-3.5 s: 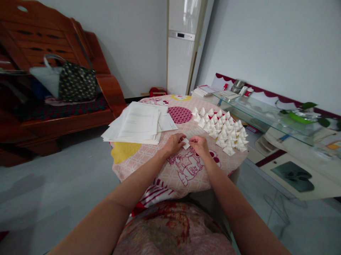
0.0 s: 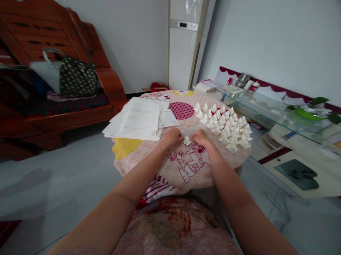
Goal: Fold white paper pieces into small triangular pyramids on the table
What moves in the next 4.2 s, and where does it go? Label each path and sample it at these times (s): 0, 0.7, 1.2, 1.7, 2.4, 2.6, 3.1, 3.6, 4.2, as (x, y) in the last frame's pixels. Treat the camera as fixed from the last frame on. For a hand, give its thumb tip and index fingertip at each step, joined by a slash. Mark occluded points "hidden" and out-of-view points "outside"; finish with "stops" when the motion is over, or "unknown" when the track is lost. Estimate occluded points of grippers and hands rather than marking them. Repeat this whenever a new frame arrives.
left hand: (182, 138)/(179, 139) (180, 139)/(184, 137) (181, 141)/(187, 143) (182, 141)/(187, 143) (183, 142)/(187, 143) (185, 139)/(185, 140) (186, 138)/(186, 136) (188, 135)/(187, 138) (187, 140)/(185, 142)

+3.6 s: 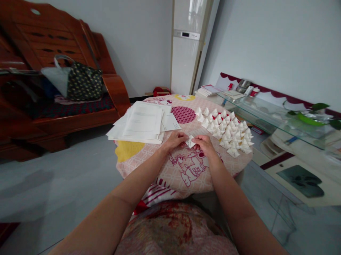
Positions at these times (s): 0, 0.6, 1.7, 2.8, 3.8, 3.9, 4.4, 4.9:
left hand: (189, 138)/(188, 141) (189, 144)/(187, 146) (190, 140)/(187, 142) (184, 141)/(187, 139) (184, 147)/(184, 148) (183, 147)/(184, 148) (183, 144)/(183, 146) (183, 143)/(181, 145)
right hand: (192, 140)/(192, 144) (190, 142)/(191, 145) (190, 142)/(191, 146) (191, 140)/(190, 144) (187, 148)/(188, 151) (188, 148)/(189, 150) (191, 145)/(193, 149) (192, 145)/(192, 147)

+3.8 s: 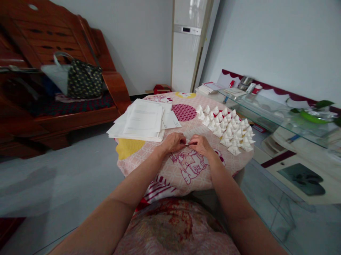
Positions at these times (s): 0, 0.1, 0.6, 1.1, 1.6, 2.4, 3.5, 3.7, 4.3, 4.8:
small folded white paper piece: (188, 145) (187, 144) (188, 142) (188, 142) (188, 142) (188, 142) (189, 137) (189, 136) (191, 137) (191, 138)
left hand: (184, 145)/(185, 146) (184, 145)/(185, 146) (184, 142)/(183, 144) (184, 141)/(181, 143) (184, 141)/(181, 141) (184, 141)/(182, 140) (188, 138)/(184, 137) (188, 138)/(184, 137) (188, 140)/(188, 143) (188, 143)/(186, 145)
right hand: (188, 146)/(188, 149) (188, 146)/(189, 148) (191, 143)/(194, 147) stops

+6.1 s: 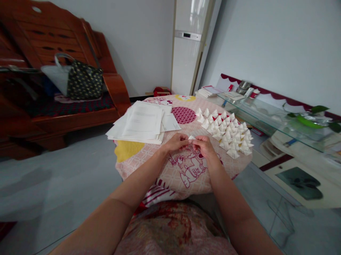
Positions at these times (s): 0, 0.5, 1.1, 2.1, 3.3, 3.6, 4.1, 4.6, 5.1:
small folded white paper piece: (191, 138) (190, 138) (190, 140) (188, 139) (186, 143) (187, 142) (188, 144) stops
left hand: (193, 142)/(187, 146) (193, 142)/(184, 145) (193, 137)/(186, 144) (189, 138)/(186, 137) (185, 139)/(185, 140) (185, 138)/(185, 138) (187, 137)/(185, 138) (187, 139)/(186, 138) (183, 140)/(184, 142)
right hand: (192, 140)/(194, 146) (192, 139)/(193, 146) (192, 137)/(195, 146) (192, 140)/(192, 139) (190, 142)/(188, 143) (190, 141)/(190, 142) (190, 141)/(186, 142) (188, 141)/(186, 144) (188, 143)/(187, 147)

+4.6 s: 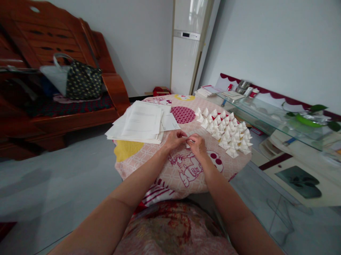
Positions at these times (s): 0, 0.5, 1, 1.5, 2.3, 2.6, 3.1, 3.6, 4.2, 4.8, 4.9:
right hand: (188, 141)/(186, 143) (187, 142)/(187, 146) (186, 143)/(185, 143) (188, 143)/(188, 144) (190, 144)/(191, 145) (191, 144)/(191, 144) (194, 141)/(192, 140) (190, 140)/(191, 139) (193, 141)/(192, 141) (194, 142)/(196, 147) (194, 141)/(195, 147)

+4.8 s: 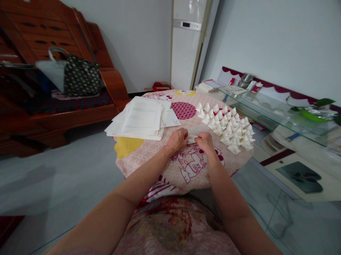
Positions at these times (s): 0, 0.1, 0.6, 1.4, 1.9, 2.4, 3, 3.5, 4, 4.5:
small folded white paper piece: (191, 140) (191, 139) (190, 137) (191, 131) (250, 146) (245, 150) stops
left hand: (184, 138)/(187, 138) (184, 138)/(186, 138) (187, 132)/(186, 134) (176, 127)/(177, 127) (177, 128)/(178, 128) (177, 129)/(179, 128) (178, 129)/(179, 128) (178, 129)/(179, 129) (178, 130)/(179, 129) (180, 125)/(182, 126)
right hand: (195, 139)/(197, 143) (195, 138)/(196, 143) (196, 131)/(197, 139) (199, 138)/(196, 138) (257, 151)/(254, 150) (250, 156)/(247, 155) (251, 157)/(247, 156) (251, 154)/(246, 154) (254, 153)/(251, 150) (199, 135)/(196, 139)

